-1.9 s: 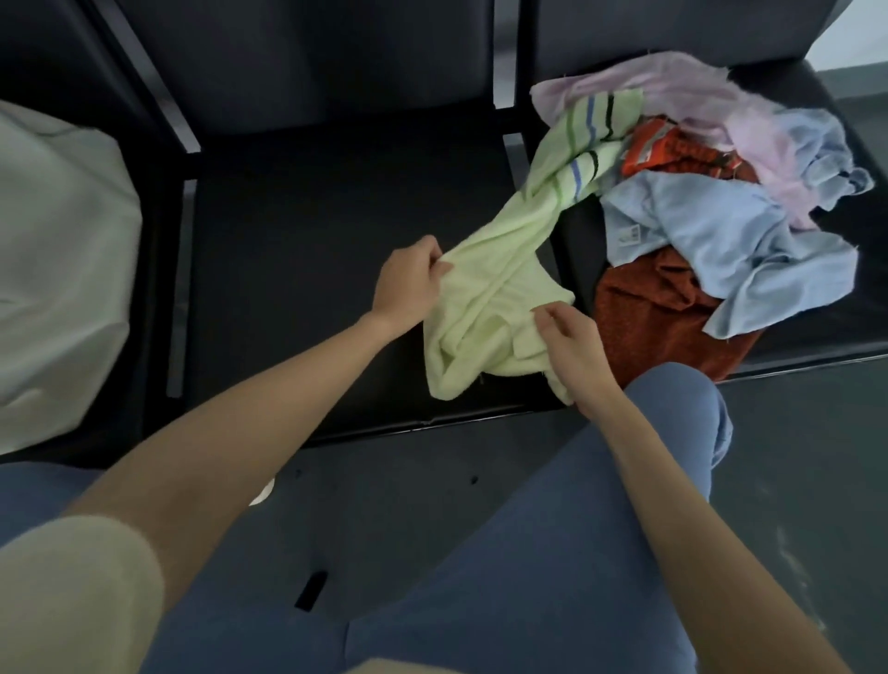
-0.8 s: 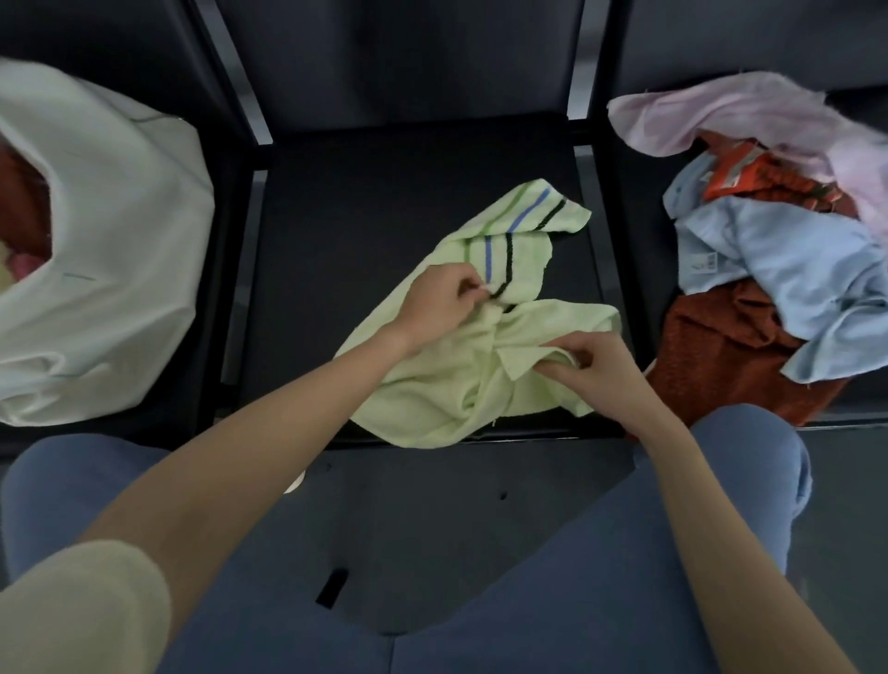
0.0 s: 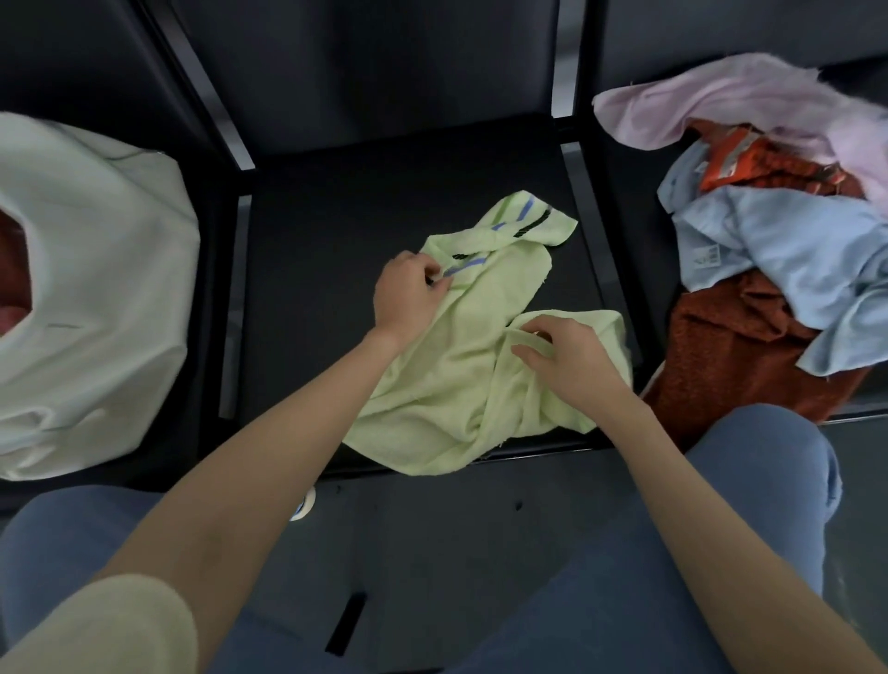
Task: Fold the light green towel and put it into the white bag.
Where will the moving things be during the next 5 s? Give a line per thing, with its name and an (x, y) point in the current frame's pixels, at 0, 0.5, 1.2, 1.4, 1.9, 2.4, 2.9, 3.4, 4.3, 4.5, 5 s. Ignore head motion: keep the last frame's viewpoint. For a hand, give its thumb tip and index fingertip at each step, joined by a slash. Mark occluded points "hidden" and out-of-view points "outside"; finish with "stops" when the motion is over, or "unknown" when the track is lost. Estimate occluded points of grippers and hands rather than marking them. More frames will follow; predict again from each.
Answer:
light green striped towel: (465, 354) (490, 360) (476, 354) (477, 354) (503, 362) (437, 350) (367, 203) (399, 43) (394, 287) (394, 289) (396, 280)
left hand: (448, 275)/(439, 271) (500, 311)/(510, 306) (417, 380)/(420, 371) (358, 397)/(366, 386) (294, 383)/(305, 385) outside outside (110, 32)/(157, 33) (441, 430)/(439, 392) (499, 408)/(496, 381) (509, 373)/(502, 369)
right hand: (516, 343)/(518, 340) (517, 321)/(526, 309) (535, 313)/(542, 307) (558, 302)/(568, 295) (655, 267)/(662, 259) outside outside (633, 4)/outside (532, 391)/(537, 383) (535, 394)/(541, 381) (512, 201)/(537, 210)

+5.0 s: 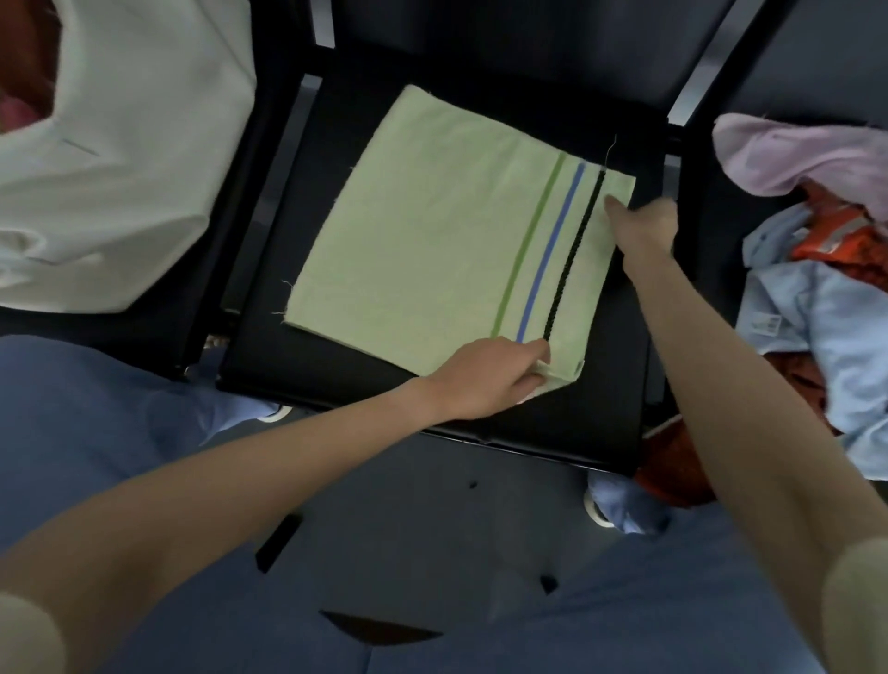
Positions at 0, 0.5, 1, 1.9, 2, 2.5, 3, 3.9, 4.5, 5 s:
light green striped towel: (455, 233) (484, 272) (466, 277) (454, 264) (450, 269) (441, 326) (449, 289) (437, 322) (436, 321) (428, 324)
left hand: (544, 373)/(535, 365) (555, 441)/(554, 429) (394, 364)/(374, 347) (353, 326)/(325, 329) (353, 340)/(329, 351) (344, 404)/(329, 404) (372, 304)/(375, 303) (371, 410)/(368, 393) (369, 283)/(367, 265) (377, 325)/(359, 321)
right hand: (602, 196)/(621, 214) (652, 214)/(672, 223) (513, 134)/(520, 132) (475, 344)/(505, 341) (461, 370)/(496, 376) (487, 439)/(499, 427) (495, 340)/(490, 336) (496, 413)/(488, 400) (501, 287)/(510, 278) (465, 317)/(500, 317)

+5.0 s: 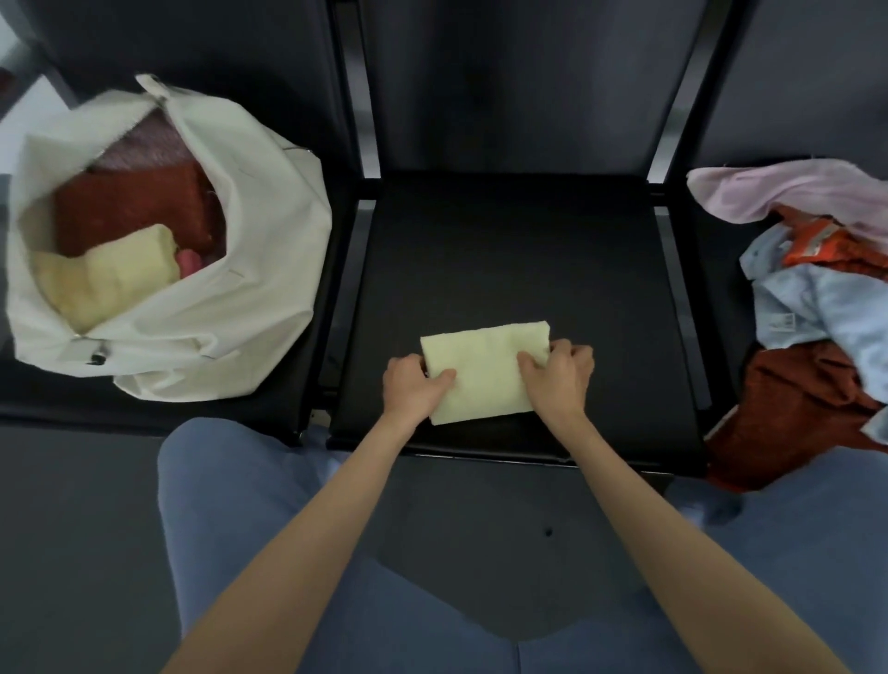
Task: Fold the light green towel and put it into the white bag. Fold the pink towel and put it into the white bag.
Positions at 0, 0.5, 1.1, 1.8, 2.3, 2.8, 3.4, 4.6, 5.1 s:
light green striped towel: (486, 371) (326, 289) (115, 228) (112, 274) (117, 286) (162, 256) stops
pink towel: (798, 190) (798, 190) (798, 190) (798, 190) (798, 190) (798, 190) (798, 190) (800, 206) (784, 221)
left hand: (451, 372)/(434, 373) (248, 279)/(219, 261) (0, 187)/outside (2, 231)/(2, 252) (6, 227)/(3, 254) (55, 240)/(39, 209) (566, 205)/(571, 144) outside (817, 193)/(806, 209)
right hand: (522, 354)/(550, 351) (348, 261)/(378, 236) (148, 220)/(150, 183) (129, 284)/(79, 263) (128, 314)/(89, 315) (191, 244)/(162, 215) (729, 305)/(735, 254) outside outside

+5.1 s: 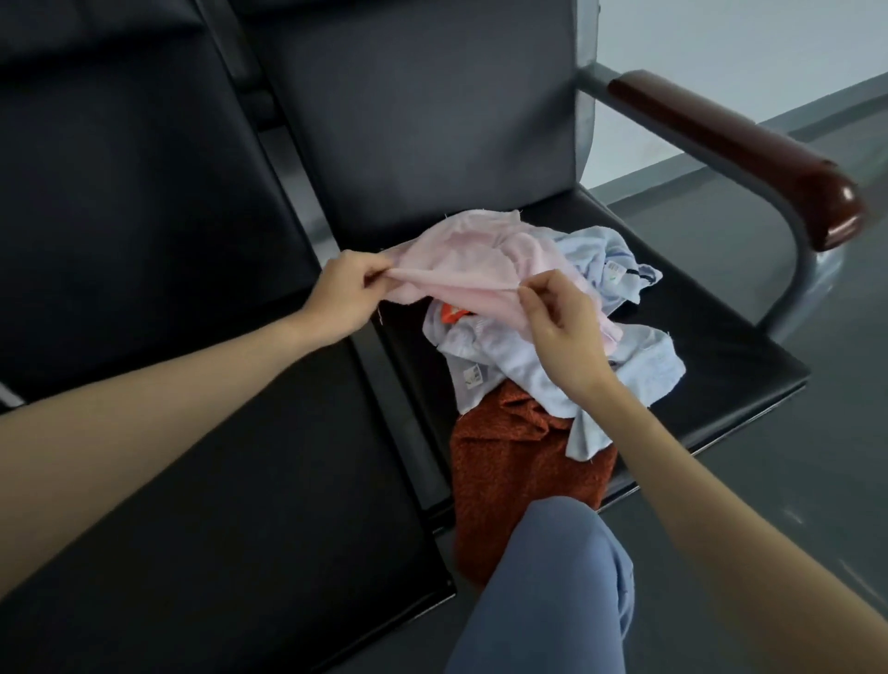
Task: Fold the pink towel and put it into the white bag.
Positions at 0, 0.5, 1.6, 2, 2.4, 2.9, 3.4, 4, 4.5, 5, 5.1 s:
pink towel: (472, 264) (272, 459) (111, 617) (180, 568) (196, 606) (196, 608) (167, 633) (189, 615) (178, 622) (200, 605) (202, 602)
left hand: (391, 274)/(397, 288) (143, 490)/(163, 478) (18, 592)/(28, 585) (157, 481)/(163, 464) (222, 565)/(239, 545) (218, 522)/(204, 507) (160, 561)/(158, 582) (221, 472)/(207, 477) (261, 479)/(284, 472) (215, 504)/(218, 484) (220, 502)/(221, 484)
right hand: (523, 289)/(517, 297) (335, 496)/(361, 489) (248, 578)/(223, 571) (278, 559)/(275, 556) (294, 594)/(303, 596) (312, 590)/(312, 586) (293, 569)/(278, 553) (291, 561)/(265, 561) (306, 563)/(285, 562) (296, 567)/(275, 567) (292, 565)/(270, 563)

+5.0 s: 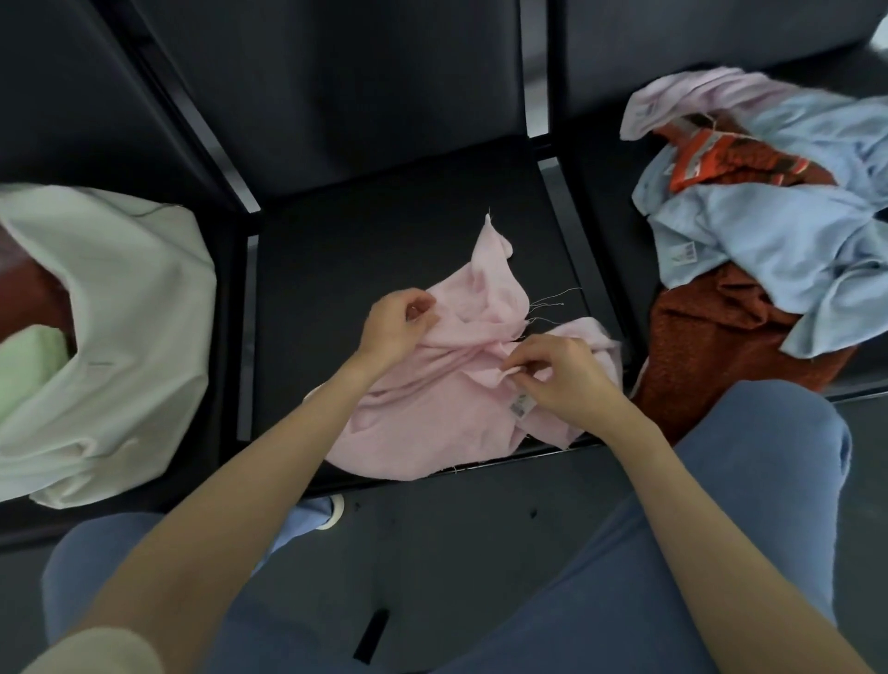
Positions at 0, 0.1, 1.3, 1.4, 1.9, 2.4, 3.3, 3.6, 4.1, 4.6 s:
pink towel: (451, 378) (451, 377) (439, 384) (440, 385) (457, 336) (401, 253) (362, 224) (392, 319) (386, 334) (383, 329)
left hand: (434, 316)/(433, 301) (436, 316)/(435, 302) (335, 388)/(348, 375) (312, 410)/(323, 396) (237, 328)/(243, 323) outside (172, 264)/(189, 254) (252, 429)/(277, 423) (453, 465)/(447, 424) (490, 429)/(493, 415)
right hand: (514, 375)/(499, 370) (512, 373)/(496, 366) (501, 319)/(504, 313) (506, 317)/(509, 311) (602, 198)/(611, 193) outside (542, 197)/(551, 188) (520, 384)/(522, 384) (523, 424)/(525, 419) (526, 298)/(527, 301)

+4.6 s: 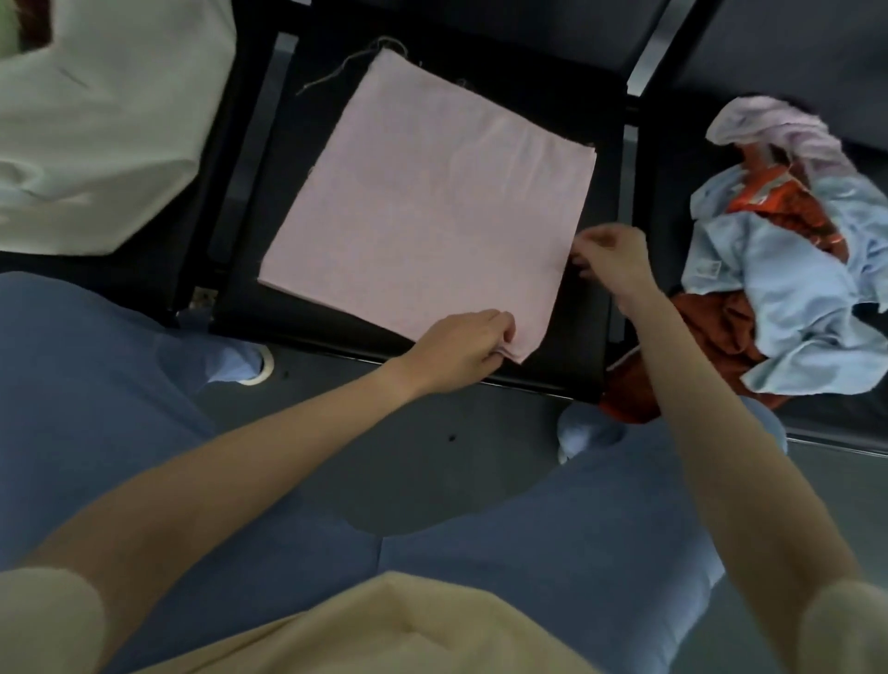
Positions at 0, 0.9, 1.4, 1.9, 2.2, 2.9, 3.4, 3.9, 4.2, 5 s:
pink towel: (433, 208) (448, 233) (414, 235) (400, 229) (418, 234) (423, 237) (427, 228) (428, 230) (417, 292) (426, 271)
left hand: (496, 349)/(502, 338) (491, 366)/(486, 361) (349, 323)/(334, 322) (322, 308)/(298, 311) (333, 308)/(307, 300) (344, 275)/(356, 273) (378, 233)/(367, 208) (355, 299)/(369, 282) (340, 355)/(344, 356) (383, 260)/(357, 249)
right hand: (573, 244)/(572, 248) (607, 125)/(623, 121) (437, 74)/(451, 60) (445, 177)/(454, 173) (446, 320)/(470, 332) (492, 301)/(486, 298) (472, 257)/(492, 254) (475, 318)/(464, 302) (475, 351)/(479, 357) (450, 250)/(496, 236)

